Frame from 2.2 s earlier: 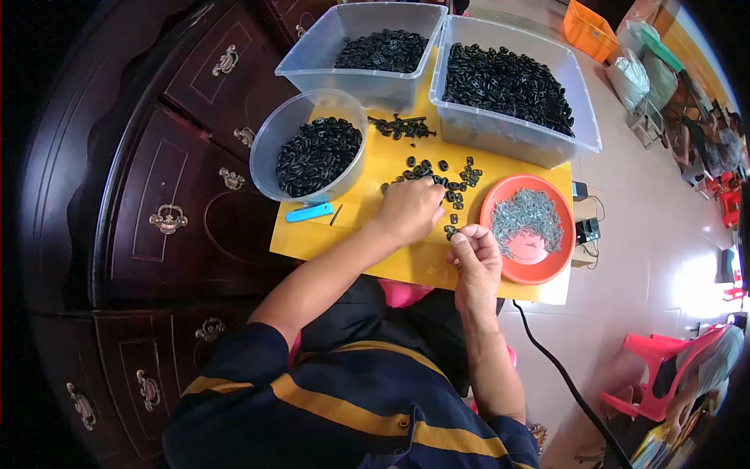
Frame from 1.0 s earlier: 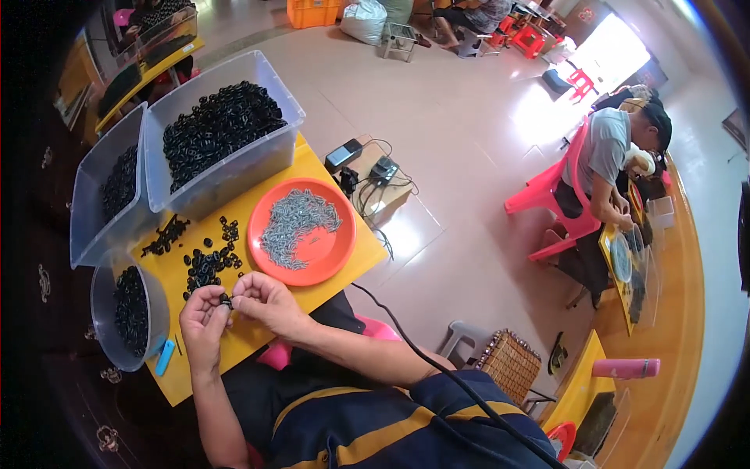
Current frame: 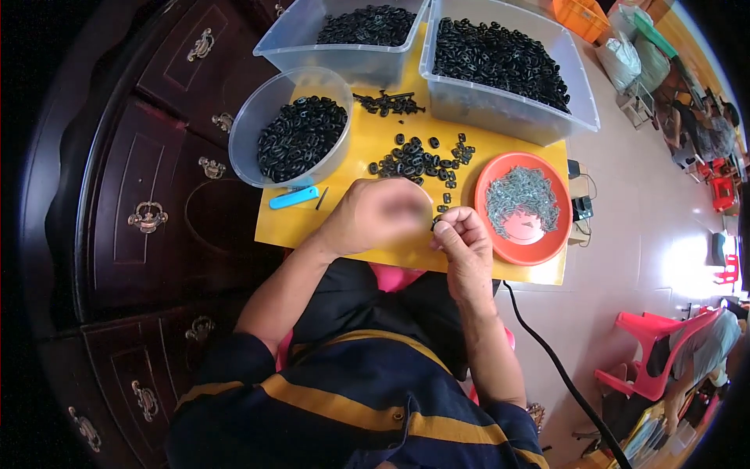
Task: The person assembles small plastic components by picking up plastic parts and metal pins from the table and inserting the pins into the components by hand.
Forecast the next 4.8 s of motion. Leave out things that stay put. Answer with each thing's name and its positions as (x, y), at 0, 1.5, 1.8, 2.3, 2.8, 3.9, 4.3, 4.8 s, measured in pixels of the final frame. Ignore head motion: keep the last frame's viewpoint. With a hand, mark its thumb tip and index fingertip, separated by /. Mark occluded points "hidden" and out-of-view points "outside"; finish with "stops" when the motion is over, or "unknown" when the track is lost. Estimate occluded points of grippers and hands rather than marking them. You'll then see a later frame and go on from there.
left hand: (418, 225)/(426, 205) (425, 237)/(434, 218) (437, 231)/(443, 201) (434, 232)/(441, 212) stops

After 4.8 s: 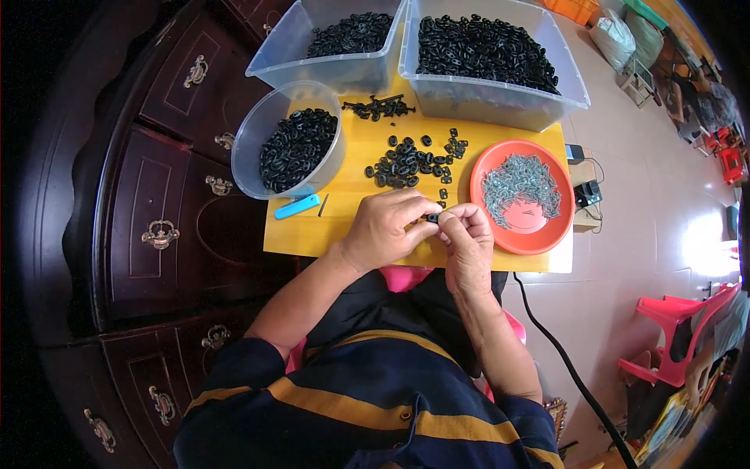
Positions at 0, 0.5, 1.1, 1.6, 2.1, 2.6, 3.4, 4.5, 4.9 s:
left hand: (433, 225)/(435, 210) (437, 228)/(439, 213) (434, 226)/(437, 214) (436, 225)/(436, 210) (428, 225)/(431, 210) (338, 66)/(337, 27) (430, 183)/(435, 170) (422, 188)/(422, 189) (434, 207)/(439, 202)
right hand: (445, 215)/(451, 216) (448, 217)/(455, 218) (445, 218)/(453, 218) (448, 212)/(452, 214) (441, 217)/(446, 216) (409, 235)/(411, 233) (396, 248)/(398, 244) (411, 230)/(406, 230) (449, 206)/(434, 209)

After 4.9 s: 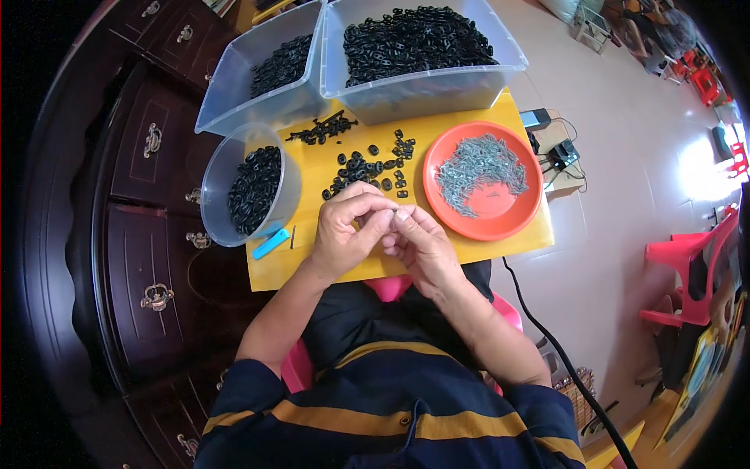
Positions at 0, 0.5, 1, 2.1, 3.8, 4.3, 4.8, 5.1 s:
small black plastic insert: hidden hidden hidden hidden hidden hidden (384, 273) (369, 301)
left hand: (388, 216)/(393, 209) (455, 188)/(456, 182) (488, 187)/(489, 187) (487, 196)/(481, 190) (475, 192)/(475, 188) (459, 191)/(470, 183) (384, 251)/(388, 235) (354, 288)/(352, 268)
right hand: (404, 211)/(392, 217) (359, 257)/(361, 253) (356, 268)/(356, 262) (352, 266)/(352, 257) (353, 267)/(352, 256) (357, 244)/(355, 233) (387, 261)/(384, 271) (373, 290)/(370, 296)

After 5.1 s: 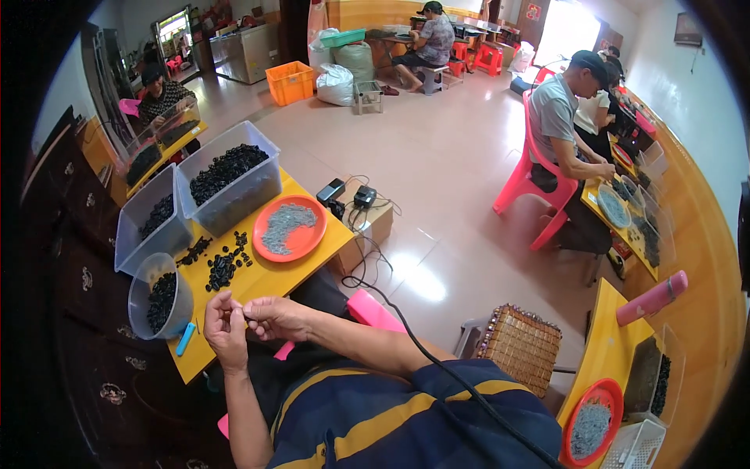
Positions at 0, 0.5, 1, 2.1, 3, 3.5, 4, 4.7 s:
small black plastic insert: (247, 318) hidden hidden hidden hidden hidden hidden (272, 331)
left hand: (234, 311)/(226, 295) (246, 322)/(238, 306) (251, 317)/(243, 304) (256, 326)/(247, 308) (255, 334)/(248, 315) (251, 329)/(242, 313) (261, 327)/(251, 312) (260, 330)/(260, 331)
right hand: (245, 306)/(247, 316) (256, 318)/(258, 324) (260, 316)/(263, 321) (261, 323)/(264, 327) (291, 238)/(296, 236) (273, 258)/(276, 256) (268, 322)/(271, 329) (268, 322)/(272, 328)

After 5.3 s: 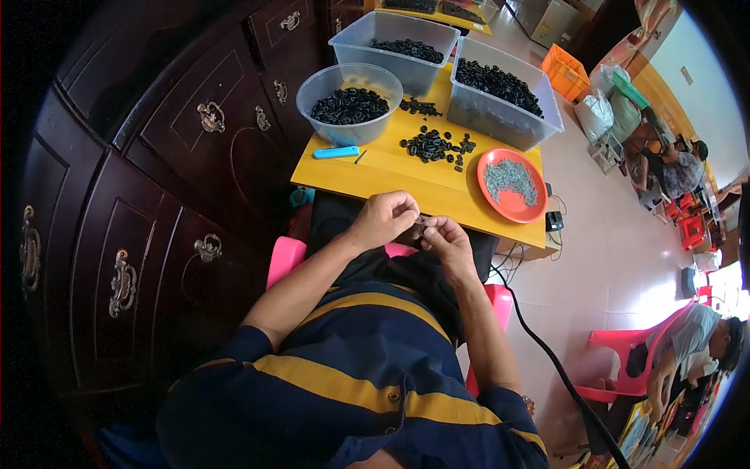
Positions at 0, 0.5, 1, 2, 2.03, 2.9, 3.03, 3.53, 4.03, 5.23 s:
small black plastic insert: (422, 226) (422, 226) (422, 228) (421, 231) (421, 231) (452, 223) stops
black oval plastic shell: hidden hidden hidden hidden hidden hidden hidden (443, 170) (434, 175) (447, 229)
left hand: (414, 213)/(413, 215) (417, 219)/(416, 221) (416, 220)/(415, 223) (419, 223)/(418, 225) (419, 223)/(418, 225) (450, 178)/(457, 164) (447, 177)/(455, 160) (443, 176)/(443, 167) (438, 179)/(436, 172) (444, 233)/(450, 226)
right hand: (429, 228)/(428, 224) (428, 228)/(429, 219) (428, 228)/(432, 222) (427, 228)/(436, 224) (427, 228)/(436, 224) (457, 225)/(463, 226) (459, 225)/(465, 226) (456, 225)/(463, 226) (454, 225)/(461, 226) (465, 226)/(467, 223)

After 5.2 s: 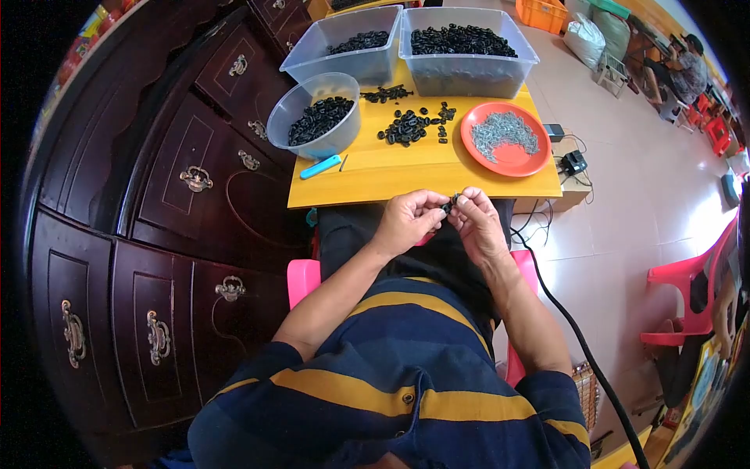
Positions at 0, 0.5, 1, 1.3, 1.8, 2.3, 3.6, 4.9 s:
small black plastic insert: (454, 200) (450, 202) (444, 205) (439, 207) (434, 209) (434, 211) stops
black oval plastic shell: (445, 208) (437, 207) (427, 205) (416, 203) (420, 204) (425, 210) (429, 215) (430, 216)
left hand: (442, 213)/(447, 203) (438, 212)/(440, 203) (421, 206)/(426, 201) (416, 204)/(419, 198) (420, 213)/(423, 198) (422, 217)/(428, 202) (427, 224)/(435, 210) (434, 224)/(434, 208)
right hand: (462, 199)/(465, 195) (460, 200)/(463, 196) (452, 204)/(456, 200) (444, 209)/(448, 204) (440, 212)/(444, 207) (437, 216)/(441, 211) (437, 218)/(441, 214) (442, 211)/(444, 212)

